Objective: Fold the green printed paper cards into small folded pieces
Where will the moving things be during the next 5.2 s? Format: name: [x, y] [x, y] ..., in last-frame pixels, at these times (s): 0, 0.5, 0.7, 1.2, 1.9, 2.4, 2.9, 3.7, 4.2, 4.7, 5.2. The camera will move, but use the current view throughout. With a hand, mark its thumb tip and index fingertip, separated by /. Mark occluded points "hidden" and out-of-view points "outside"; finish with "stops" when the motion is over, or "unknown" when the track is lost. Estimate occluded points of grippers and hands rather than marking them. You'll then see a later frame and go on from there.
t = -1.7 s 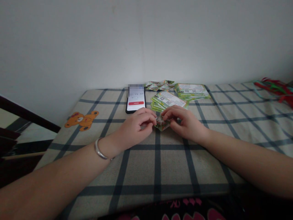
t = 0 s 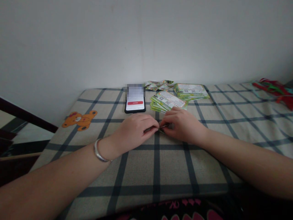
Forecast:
left hand: [157, 128]/[157, 129] [156, 128]/[156, 129] [154, 128]/[156, 129] [154, 130]/[154, 128] [156, 133]/[153, 129] [156, 129]/[150, 128] [155, 126]/[148, 128] [155, 127]/[148, 127] [156, 131]/[148, 130] [156, 131]/[148, 129] [154, 130]/[151, 128]
right hand: [164, 128]/[160, 128] [163, 129]/[164, 127] [166, 131]/[168, 127] [167, 133]/[166, 133] [167, 132]/[167, 129] [163, 127]/[165, 128] [160, 127]/[162, 127] [161, 127]/[164, 128] [158, 131]/[164, 128] [158, 130]/[164, 128] [162, 128]/[164, 127]

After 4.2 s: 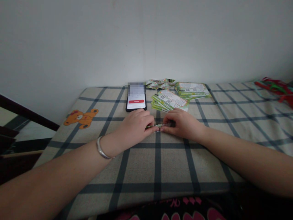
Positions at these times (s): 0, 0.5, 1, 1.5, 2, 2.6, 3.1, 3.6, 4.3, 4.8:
small folded green paper piece: [159, 126] [159, 126] [159, 127] [159, 128] [160, 127] [158, 127] [161, 124] [161, 122] stops
left hand: [158, 129]/[150, 128] [158, 130]/[150, 128] [156, 129]/[153, 126] [154, 128]/[153, 126] [153, 127]/[150, 125] [158, 134]/[155, 126] [157, 125]/[154, 125] [157, 124]/[153, 124] [157, 123]/[155, 123] [153, 121]/[154, 124]
right hand: [160, 129]/[166, 126] [160, 128]/[166, 126] [164, 127]/[166, 125] [166, 125]/[166, 125] [167, 124]/[168, 123] [164, 131]/[167, 126] [164, 128]/[167, 127] [167, 123]/[170, 129] [165, 124]/[166, 125] [167, 121]/[168, 123]

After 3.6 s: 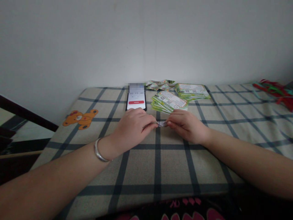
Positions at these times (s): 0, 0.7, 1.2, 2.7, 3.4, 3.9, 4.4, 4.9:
small folded green paper piece: [161, 123] [161, 123] [161, 121] [161, 124] [161, 124] [161, 118] [159, 117] [172, 93]
left hand: [157, 125]/[153, 126] [157, 124]/[155, 124] [154, 122]/[154, 126] [156, 126]/[154, 130] [157, 124]/[155, 125] [152, 119]/[150, 119] [152, 121]/[154, 111] [150, 122]/[151, 121]
right hand: [167, 124]/[171, 130] [166, 125]/[166, 126] [167, 123]/[168, 125] [165, 127]/[167, 127] [166, 125]/[166, 127] [170, 119]/[166, 117] [172, 119]/[170, 120] [182, 98]/[181, 100]

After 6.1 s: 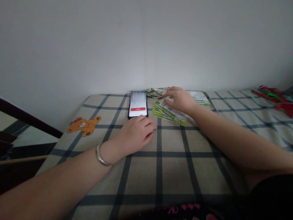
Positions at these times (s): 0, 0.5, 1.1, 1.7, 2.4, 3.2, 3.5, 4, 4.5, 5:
green printed paper card: [170, 108] [170, 108] [170, 108] [173, 108] [173, 111] [170, 123] [170, 122] [169, 128] [170, 133] [170, 138]
left hand: [153, 133]/[155, 131] [154, 133]/[156, 131] [154, 134]/[156, 131] [154, 133]/[156, 131] [154, 134]/[156, 131] [157, 139]/[162, 129] [157, 139]/[163, 130] [157, 137]/[158, 124] [156, 137]/[161, 128] [156, 141]/[167, 132]
right hand: [165, 100]/[162, 98] [177, 124]/[172, 110] [179, 125]/[174, 117] [179, 125]/[174, 119] [177, 125]/[178, 127] [178, 142]/[173, 138] [182, 137]/[178, 136] [181, 143]/[177, 146] [177, 143]/[174, 144] [172, 136]/[171, 136]

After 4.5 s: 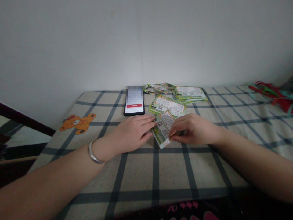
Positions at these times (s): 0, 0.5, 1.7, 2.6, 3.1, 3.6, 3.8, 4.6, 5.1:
green printed paper card: [165, 128] [165, 133] [166, 133] [166, 136] [165, 136] [165, 135] [163, 133] [159, 130] [157, 129]
left hand: [151, 132]/[157, 124] [151, 137]/[162, 128] [152, 134]/[159, 128] [153, 133]/[158, 128] [155, 131]/[155, 129] [153, 130]/[154, 130] [149, 127]/[151, 128] [146, 123]/[148, 119] [145, 122]/[145, 121]
right hand: [173, 139]/[170, 140] [167, 132]/[167, 131] [164, 125]/[165, 124] [162, 127]/[164, 124] [161, 125]/[165, 124] [163, 125]/[164, 124] [163, 125]/[163, 123] [165, 124]/[164, 118] [167, 122]/[166, 119]

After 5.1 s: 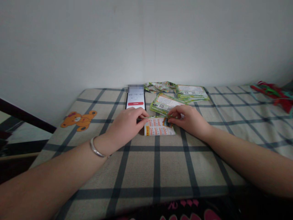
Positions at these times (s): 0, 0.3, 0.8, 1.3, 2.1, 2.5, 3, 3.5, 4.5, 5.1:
left hand: [147, 119]/[147, 118] [147, 119]/[147, 119] [146, 119]/[147, 119] [149, 121]/[148, 121] [151, 124]/[150, 123] [151, 128]/[149, 125] [151, 132]/[149, 126] [150, 132]/[149, 127] [152, 138]/[161, 140] [147, 138]/[163, 139]
right hand: [169, 120]/[169, 117] [169, 120]/[170, 119] [169, 120]/[170, 119] [167, 120]/[169, 119] [165, 124]/[166, 123] [164, 128]/[166, 123] [163, 130]/[162, 128] [163, 133]/[163, 127] [163, 133]/[162, 127] [165, 130]/[162, 129]

